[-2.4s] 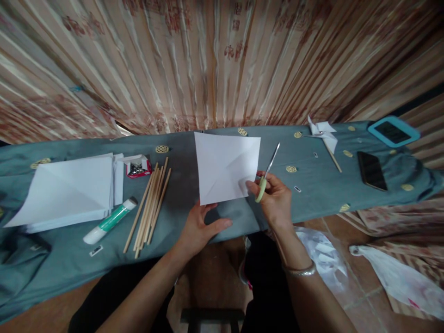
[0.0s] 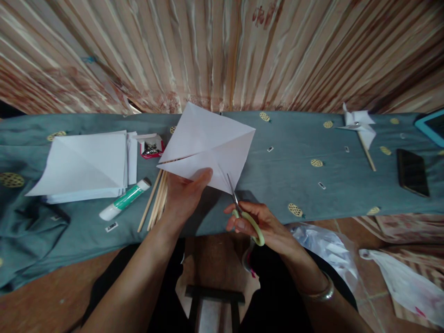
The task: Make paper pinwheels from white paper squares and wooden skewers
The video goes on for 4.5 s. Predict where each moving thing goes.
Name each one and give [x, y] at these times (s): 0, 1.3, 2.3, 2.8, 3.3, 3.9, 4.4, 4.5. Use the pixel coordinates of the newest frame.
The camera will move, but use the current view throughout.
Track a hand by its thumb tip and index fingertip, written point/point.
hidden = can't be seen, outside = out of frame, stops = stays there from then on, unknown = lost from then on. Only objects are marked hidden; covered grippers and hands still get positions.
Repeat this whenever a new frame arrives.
creased white paper square with diagonal cuts: [210, 149] [209, 148] [207, 147] [207, 148] [207, 148] [217, 155] [220, 157] [220, 157]
left hand: [214, 168]/[208, 166] [213, 168]/[206, 164] [213, 168]/[205, 155] [213, 168]/[205, 155] [213, 169]/[206, 161] [218, 172]/[210, 162] [221, 177]/[213, 168] [221, 177]/[213, 169]

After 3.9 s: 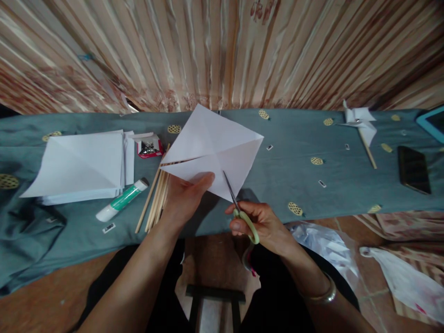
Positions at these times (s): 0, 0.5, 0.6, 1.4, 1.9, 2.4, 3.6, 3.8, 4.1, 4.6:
creased white paper square with diagonal cuts: [214, 154] [218, 156] [218, 156] [216, 158] [221, 158] [219, 159] [223, 160] stops
left hand: [216, 172]/[207, 162] [218, 176]/[211, 167] [218, 176]/[211, 169] [217, 177]/[212, 166] [220, 179]/[211, 167] [220, 179]/[211, 165] [222, 182]/[215, 172] stops

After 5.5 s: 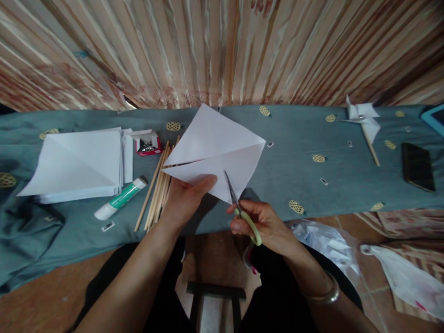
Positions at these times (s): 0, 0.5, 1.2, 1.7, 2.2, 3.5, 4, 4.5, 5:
creased white paper square with diagonal cuts: [217, 155] [206, 154] [248, 196] [241, 154] [196, 114] [189, 128] stops
scissors with pale green handles: [239, 210] [267, 230] [289, 180] [289, 159] [255, 166] [223, 202] stops
left hand: [217, 175]/[209, 165] [208, 173]/[202, 165] [234, 205]/[232, 203] [243, 185]/[240, 170] [206, 141]/[200, 137] [195, 155]/[188, 152] stops
right hand: [227, 228]/[229, 218] [269, 255]/[251, 236] [272, 191]/[268, 182] [264, 162]/[267, 158] [247, 166]/[232, 168] [210, 214]/[207, 208] stops

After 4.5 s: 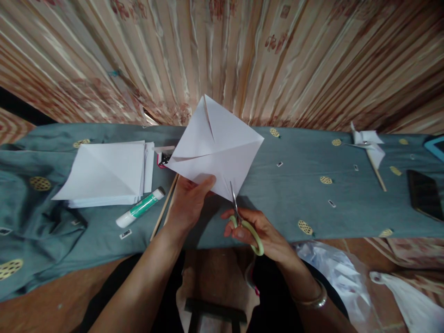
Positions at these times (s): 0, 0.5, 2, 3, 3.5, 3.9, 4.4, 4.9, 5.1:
creased white paper square with diagonal cuts: [216, 152] [214, 151] [213, 149] [211, 150] [211, 150] [211, 149] [213, 150] [226, 158] [227, 159]

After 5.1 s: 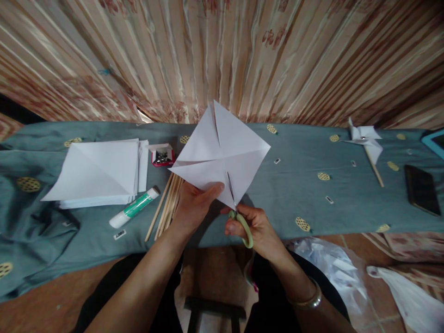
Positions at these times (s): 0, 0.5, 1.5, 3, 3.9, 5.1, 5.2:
right hand: [221, 228]/[222, 218] [226, 222]/[226, 222] [227, 220]/[222, 216] [222, 225]/[223, 217] stops

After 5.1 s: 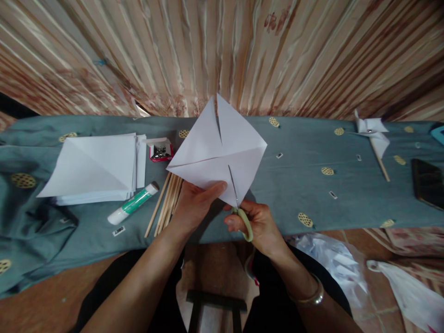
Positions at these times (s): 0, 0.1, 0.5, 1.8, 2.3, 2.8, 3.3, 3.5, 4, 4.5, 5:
creased white paper square with diagonal cuts: [223, 154] [223, 154] [223, 155] [219, 154] [198, 147] [233, 176] [239, 187] [238, 176] [225, 180] [223, 173] [218, 169]
scissors with pale green handles: [238, 207] [238, 207] [238, 208] [236, 212] [256, 234] [306, 180] [287, 188] [283, 185] [270, 190] [264, 189] [260, 186]
left hand: [227, 182]/[223, 175] [227, 183]/[222, 175] [227, 182]/[223, 178] [224, 182]/[219, 174] [206, 174]/[199, 161] [223, 198]/[222, 186] [220, 187]/[228, 184] [202, 176]/[227, 164] [237, 195]/[226, 176] [231, 190]/[220, 178] [224, 187]/[212, 171]
right hand: [221, 223]/[225, 213] [221, 223]/[225, 213] [222, 222]/[223, 214] [220, 230]/[223, 219] [252, 257]/[245, 242] [280, 187]/[284, 176] [266, 200]/[267, 188] [260, 196]/[264, 183] [247, 200]/[253, 186] [243, 194]/[247, 190] [238, 189]/[242, 189]

